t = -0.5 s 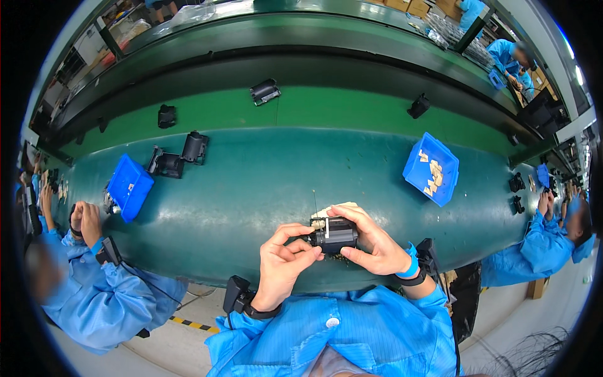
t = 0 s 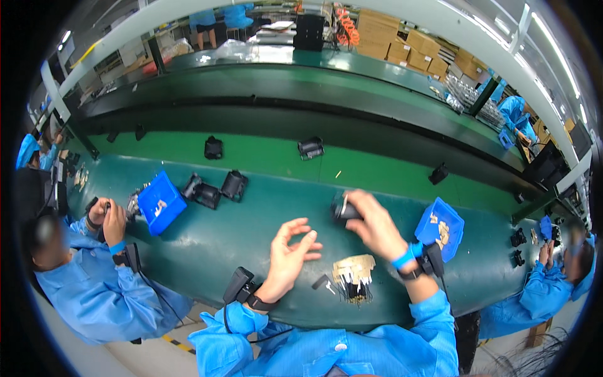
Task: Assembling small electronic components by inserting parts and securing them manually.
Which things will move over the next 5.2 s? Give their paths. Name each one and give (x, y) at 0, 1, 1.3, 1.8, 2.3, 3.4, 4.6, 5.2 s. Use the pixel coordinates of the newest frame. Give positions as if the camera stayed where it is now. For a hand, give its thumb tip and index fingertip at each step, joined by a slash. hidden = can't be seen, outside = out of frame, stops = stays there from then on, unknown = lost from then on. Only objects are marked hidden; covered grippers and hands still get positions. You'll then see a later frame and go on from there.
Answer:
black plastic housing with antenna wire: (347, 209) (382, 169) stops
black plastic housing: (310, 148) (320, 155) (314, 208) (310, 224) (310, 224) (310, 224) (331, 249) (335, 270)
small flex antenna strip with wire: (322, 282) (322, 280) (319, 287) (347, 268) (342, 271) (334, 268) (351, 286) (340, 288)
left hand: (314, 235)/(310, 225) (309, 153)/(313, 148) (301, 208)/(306, 201) (343, 260)/(350, 255) (334, 274)/(336, 264) (328, 279)/(328, 271) (318, 251)/(327, 242) (333, 290)/(323, 258)
right hand: (353, 225)/(350, 198) (332, 278)/(329, 271) (329, 285)/(325, 280) (356, 268)/(356, 268) (349, 271)/(349, 255) (449, 236)/(449, 232) (357, 291)/(358, 287) (350, 293)/(353, 291)

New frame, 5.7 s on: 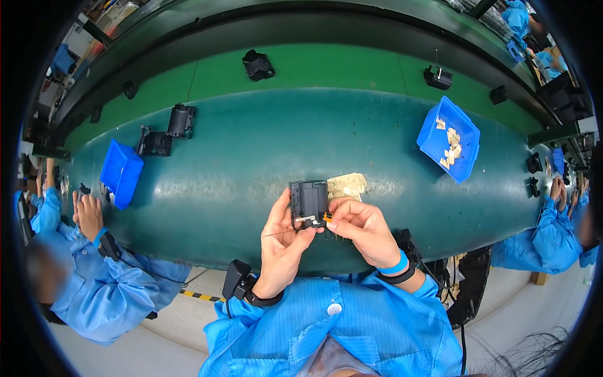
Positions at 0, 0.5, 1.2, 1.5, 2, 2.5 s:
right hand: (331, 225)/(333, 223) (329, 225)/(331, 224) (329, 224)/(332, 224) (328, 225)/(331, 224) (336, 221)/(341, 208) (336, 211)/(340, 206)

